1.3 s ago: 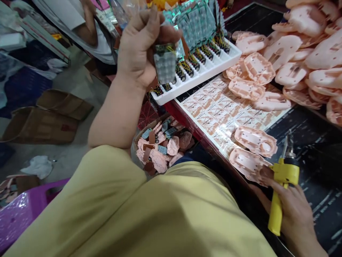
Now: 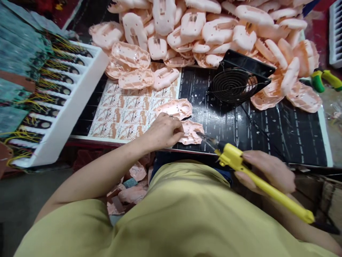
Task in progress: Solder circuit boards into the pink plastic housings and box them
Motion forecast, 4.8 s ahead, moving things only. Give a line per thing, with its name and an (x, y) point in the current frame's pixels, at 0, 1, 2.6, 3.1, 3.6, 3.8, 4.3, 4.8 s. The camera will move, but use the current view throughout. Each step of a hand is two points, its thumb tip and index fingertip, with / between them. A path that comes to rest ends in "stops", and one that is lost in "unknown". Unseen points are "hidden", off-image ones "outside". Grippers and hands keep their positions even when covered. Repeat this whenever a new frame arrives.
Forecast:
yellow soldering gun: (238, 160) (230, 149) hidden hidden (207, 103) (186, 92) (203, 105) (212, 114)
pink plastic housing: (175, 110) (175, 110) (175, 110) (175, 110) (175, 110) (174, 113) (189, 117) (190, 118)
green circuit board with wires: hidden hidden hidden outside (78, 107) (148, 122) hidden hidden
left hand: (182, 133)/(179, 136) (182, 131)/(181, 134) outside/(1, 118) outside (55, 66)/(75, 74) (166, 103)/(169, 108) (180, 111)/(183, 113) (184, 111)/(184, 114)
right hand: (236, 170)/(239, 156) (227, 157)/(235, 145) unknown

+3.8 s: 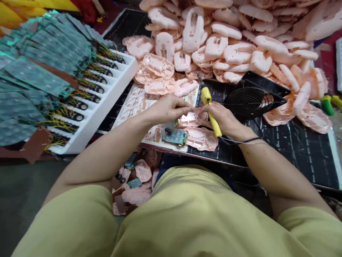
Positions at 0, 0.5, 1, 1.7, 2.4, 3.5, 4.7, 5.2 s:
yellow soldering gun: (207, 101) (221, 114) (229, 124) (242, 140) (247, 145) (255, 139) (231, 131) (227, 133)
pink plastic housing: (201, 139) (201, 139) (201, 139) (201, 139) (201, 139) (201, 139) (185, 147) (114, 189)
pink plastic housing: (191, 119) (203, 124) (203, 126) (203, 125) (203, 125) (204, 125) (182, 124) (116, 175)
green circuit board with wires: (175, 136) (175, 136) (175, 136) (175, 136) (175, 136) (175, 136) (166, 140) (95, 195)
left hand: (190, 109)/(189, 114) (197, 118)/(200, 120) (201, 118)/(200, 121) (201, 118)/(199, 121) (201, 123)/(199, 122) (200, 123)/(200, 120) (167, 146)/(177, 137) (100, 195)/(110, 184)
right hand: (200, 122)/(199, 114) (210, 131)/(212, 122) unknown

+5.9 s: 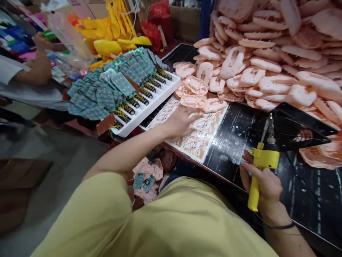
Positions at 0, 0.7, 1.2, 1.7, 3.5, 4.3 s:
yellow soldering gun: (263, 160) (257, 148) (245, 138) (256, 154) (244, 157) hidden
pink plastic housing: (193, 102) (230, 139) (227, 139) (235, 157) (219, 158) (219, 157)
pink plastic housing: (196, 85) (199, 121) (185, 117) (204, 143) (219, 133) (219, 133)
left hand: (195, 131)/(199, 119) (208, 143)/(210, 128) (190, 115)/(187, 103) (210, 127)/(205, 111) (181, 94)/(177, 100) (221, 152)/(217, 154)
right hand: (242, 164)/(241, 162) (235, 163)/(238, 157) (236, 150)/(234, 143) (249, 166)/(241, 162) (231, 170)/(230, 164) unknown

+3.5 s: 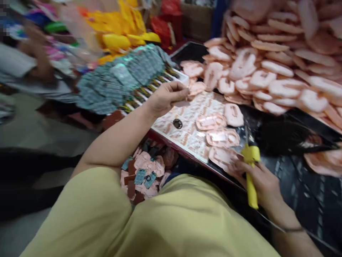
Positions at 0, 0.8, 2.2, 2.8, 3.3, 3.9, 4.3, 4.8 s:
yellow soldering gun: (251, 158) hidden (281, 196) (288, 197) (286, 199) (276, 192) (291, 197) (285, 205)
pink plastic housing: (223, 158) (229, 158) (230, 158) stops
left hand: (194, 92)/(188, 98) (228, 152)/(223, 154) (228, 151)/(222, 153) (228, 151)/(223, 153) (228, 153)/(224, 155) (228, 152)/(223, 154) (228, 152)/(223, 154) (228, 157)/(223, 157)

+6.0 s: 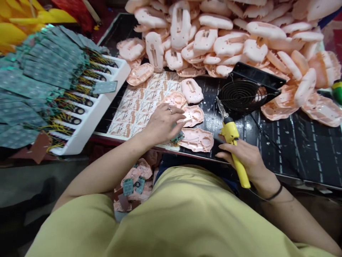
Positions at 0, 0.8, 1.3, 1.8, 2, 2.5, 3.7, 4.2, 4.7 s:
yellow soldering gun: (231, 136) (224, 126) (211, 111) (217, 114) (212, 119) (203, 106) (233, 138) (246, 136) (242, 144)
pink plastic housing: (190, 116) (190, 116) (190, 116) (190, 116) (190, 116) (190, 120) (199, 125) stops
green circuit board with wires: (105, 87) (44, 52) (130, 97) (184, 126) (178, 129) (157, 133) hidden hidden hidden
left hand: (187, 124)/(187, 122) (52, 45)/(79, 58) (187, 126)/(193, 126) (163, 123)/(164, 117) (167, 109)/(170, 111) (183, 115)/(183, 115) (192, 121)/(191, 123) (194, 121)/(191, 122) (192, 124)/(191, 126)
right hand: (216, 155)/(217, 147) (210, 141)/(210, 137) (196, 133)/(196, 125) (197, 136)/(203, 129) (195, 140)/(199, 134) (196, 122)/(193, 114) (230, 148)/(234, 144) (241, 146)/(254, 131) (238, 152)/(248, 141)

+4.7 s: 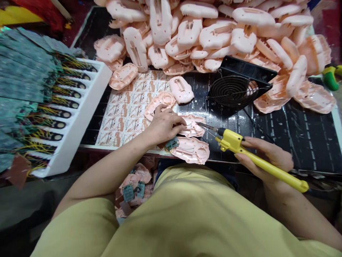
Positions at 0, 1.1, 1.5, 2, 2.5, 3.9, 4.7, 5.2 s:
yellow soldering gun: (236, 144) (231, 144) (238, 141) (214, 139) (236, 130) (235, 135) (232, 127) (220, 124)
pink plastic housing: (190, 150) (190, 150) (190, 150) (190, 147) (199, 147) hidden hidden hidden
pink plastic housing: (191, 126) (193, 126) (192, 125) (190, 122) (194, 135) hidden hidden hidden
pink plastic housing: (160, 105) (160, 105) (160, 105) (160, 105) (160, 105) (160, 105) (173, 135) (178, 115)
pink plastic housing: (181, 90) (181, 90) (181, 90) (181, 90) (181, 90) (181, 90) (207, 125) (192, 135)
left hand: (185, 126)/(184, 128) (187, 127)/(184, 128) (187, 127)/(183, 128) (180, 130)/(187, 111) (187, 161)/(202, 134) (160, 177)/(165, 175) (172, 142)/(174, 121) (183, 123)/(186, 112)
right hand: (234, 152)/(242, 142) (229, 155)/(235, 152) (230, 156)/(238, 141) (201, 164)/(204, 153) (208, 164)/(217, 148) (212, 155)/(215, 149) (213, 142)/(212, 142) (202, 144)/(203, 138)

